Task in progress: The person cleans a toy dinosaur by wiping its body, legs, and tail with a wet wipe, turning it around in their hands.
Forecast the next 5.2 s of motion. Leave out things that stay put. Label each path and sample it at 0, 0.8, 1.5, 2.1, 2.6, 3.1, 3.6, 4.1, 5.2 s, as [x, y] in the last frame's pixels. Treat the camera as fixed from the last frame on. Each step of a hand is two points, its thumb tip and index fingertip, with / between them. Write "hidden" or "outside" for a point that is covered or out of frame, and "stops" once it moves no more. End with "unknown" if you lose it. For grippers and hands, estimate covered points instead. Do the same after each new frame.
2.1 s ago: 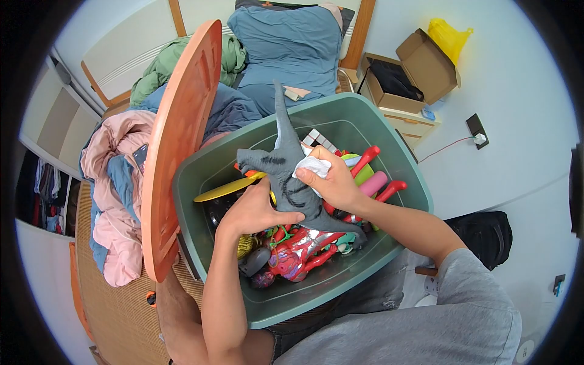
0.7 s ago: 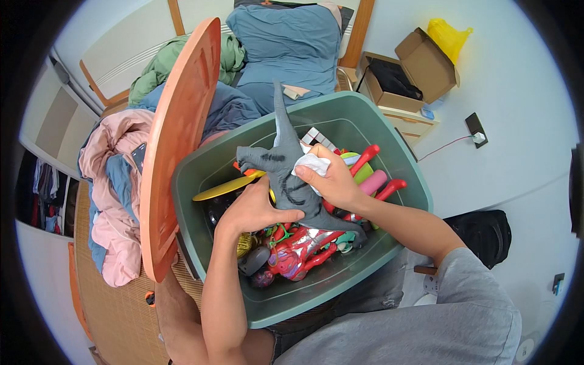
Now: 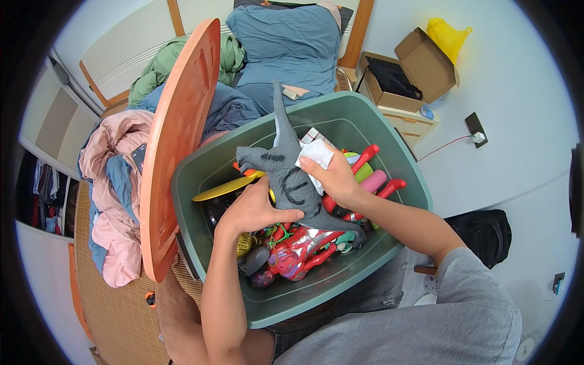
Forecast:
white wet wipe: [315, 157] [309, 170] [311, 168] [312, 165] [310, 167] [309, 167] [311, 163] [306, 170] [308, 167]
right hand: [301, 158]/[298, 155] [294, 177]/[299, 172] [296, 173]/[301, 169] [297, 170]/[302, 168] [295, 172]/[301, 169] [294, 172]/[301, 169] [295, 168]/[301, 165] [293, 176]/[299, 171] [293, 174]/[300, 169]

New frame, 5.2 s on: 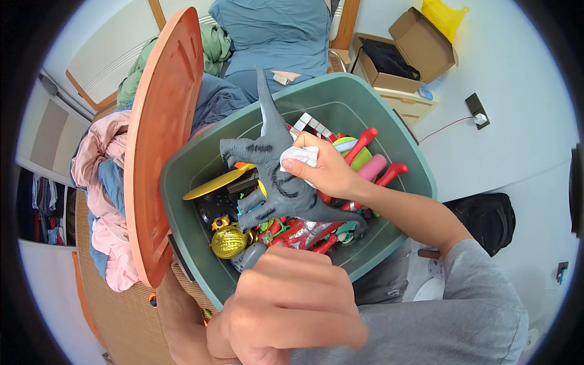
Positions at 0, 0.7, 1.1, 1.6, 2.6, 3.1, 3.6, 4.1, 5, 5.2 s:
white wet wipe: [300, 157] [300, 157] [299, 156] [304, 150] [312, 149] [315, 152] [312, 150] [305, 166] [303, 163] [304, 158]
left hand: outside/[368, 335] [334, 233]/[316, 240] [283, 194]/[264, 172] [290, 194]/[277, 189] [259, 154]/[283, 153] [261, 152]/[284, 149] [262, 160]/[282, 161] [257, 163]/[269, 160] [246, 149]/[273, 151] [229, 144]/[266, 152]
right hand: [283, 165]/[291, 160] [284, 166]/[292, 160] [283, 163]/[291, 158] [288, 159]/[292, 154] [295, 155]/[291, 150] [296, 162]/[297, 155] [295, 156]/[295, 153] [288, 178]/[292, 173] [287, 168]/[285, 164] [288, 163]/[284, 156]

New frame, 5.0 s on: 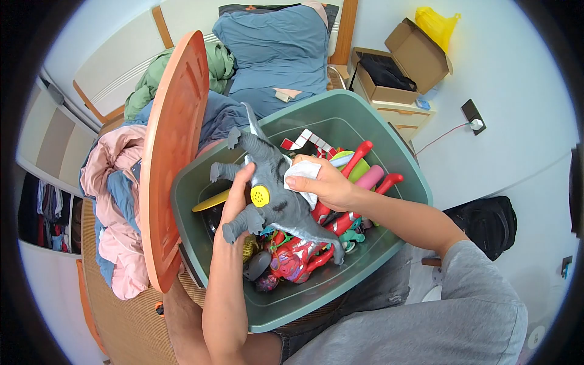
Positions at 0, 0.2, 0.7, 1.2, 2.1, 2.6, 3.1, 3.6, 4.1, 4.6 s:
gray toy dinosaur: [274, 188] [274, 185] [291, 166] [282, 166] [281, 167] [284, 165] [284, 170] [287, 175] [282, 172] [282, 170]
white wet wipe: [303, 175] [304, 171] [321, 145] [316, 156] [304, 165] [311, 164] [314, 170] [313, 162] [307, 164] [303, 171]
left hand: [251, 163]/[276, 166] [236, 159]/[269, 166] [207, 190]/[257, 153] [288, 185]/[258, 152] [264, 175]/[267, 162] [290, 181]/[262, 162] [300, 187]/[266, 168] [302, 185]/[269, 169] [295, 181]/[266, 165] [282, 177]/[238, 163]
right hand: [288, 180]/[287, 176] [289, 175]/[286, 169] [307, 145]/[301, 140] [304, 154]/[297, 149] [290, 176]/[296, 167] [296, 171]/[304, 159] [297, 171]/[303, 162] [299, 162]/[304, 157] [299, 166]/[297, 157] [297, 175]/[294, 161]

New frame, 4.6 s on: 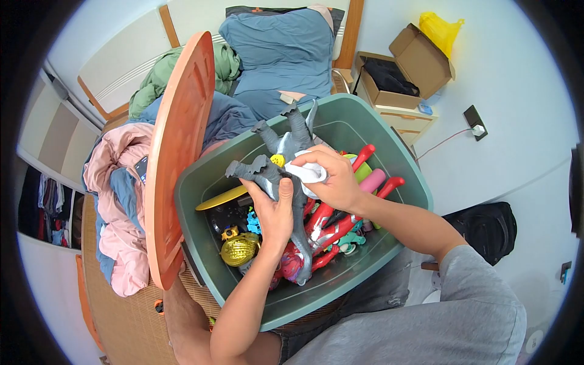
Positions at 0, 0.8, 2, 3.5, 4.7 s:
gray toy dinosaur: [287, 172] [279, 175] [277, 195] [285, 203] [285, 202]
white wet wipe: [308, 172] [315, 184] [302, 186] [310, 193] [312, 188]
left hand: [286, 178]/[243, 163] [298, 195]/[258, 162] [279, 175]/[265, 172] [284, 182]/[270, 184] [282, 182]/[268, 186]
right hand: [302, 176]/[298, 163] [301, 183]/[291, 171] [290, 198]/[287, 179] [298, 202]/[294, 184] [295, 195]/[300, 181]

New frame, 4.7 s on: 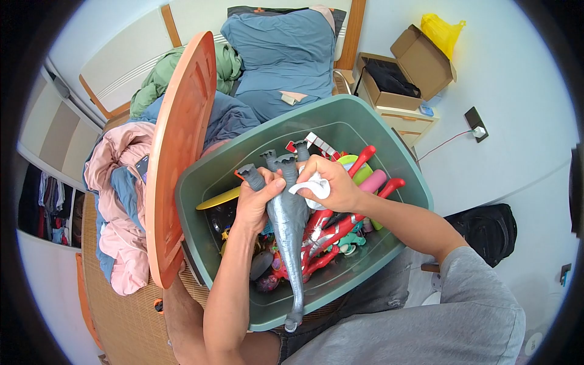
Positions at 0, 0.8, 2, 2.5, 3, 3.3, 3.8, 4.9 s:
white wet wipe: [312, 188] [313, 186] [309, 192] [310, 193] [314, 185] [308, 197] [310, 189] [322, 197]
left hand: [283, 182]/[269, 186] [283, 182]/[269, 185] [283, 183]/[269, 185] [286, 183]/[271, 185] [292, 183]/[276, 185] [285, 181]/[274, 184] [286, 177]/[274, 183] [276, 169]/[283, 184]
right hand: [296, 195]/[300, 181] [298, 188]/[301, 177] [297, 200]/[300, 184] [300, 196]/[302, 181] [299, 188]/[306, 174] [298, 201]/[302, 185] [298, 193]/[302, 178] [302, 199]/[316, 184]

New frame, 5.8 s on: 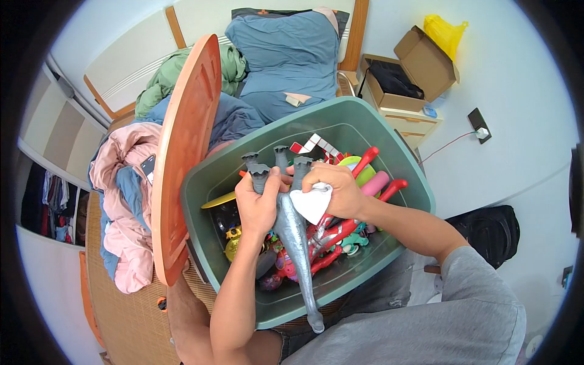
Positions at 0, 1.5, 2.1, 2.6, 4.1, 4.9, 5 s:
white wet wipe: [312, 202] [317, 189] [316, 189] [319, 182] [317, 190] [325, 189] [324, 190]
left hand: [276, 169]/[280, 180] [266, 170]/[268, 188] [267, 171]/[267, 188] [270, 171]/[270, 189] [271, 172]/[273, 189] [281, 171]/[284, 193] [281, 171]/[284, 192]
right hand: [301, 200]/[307, 191] [302, 198]/[308, 184] [300, 199]/[306, 185] [303, 183]/[307, 177] [299, 195]/[309, 186] [306, 188]/[318, 178] [306, 188]/[317, 178]

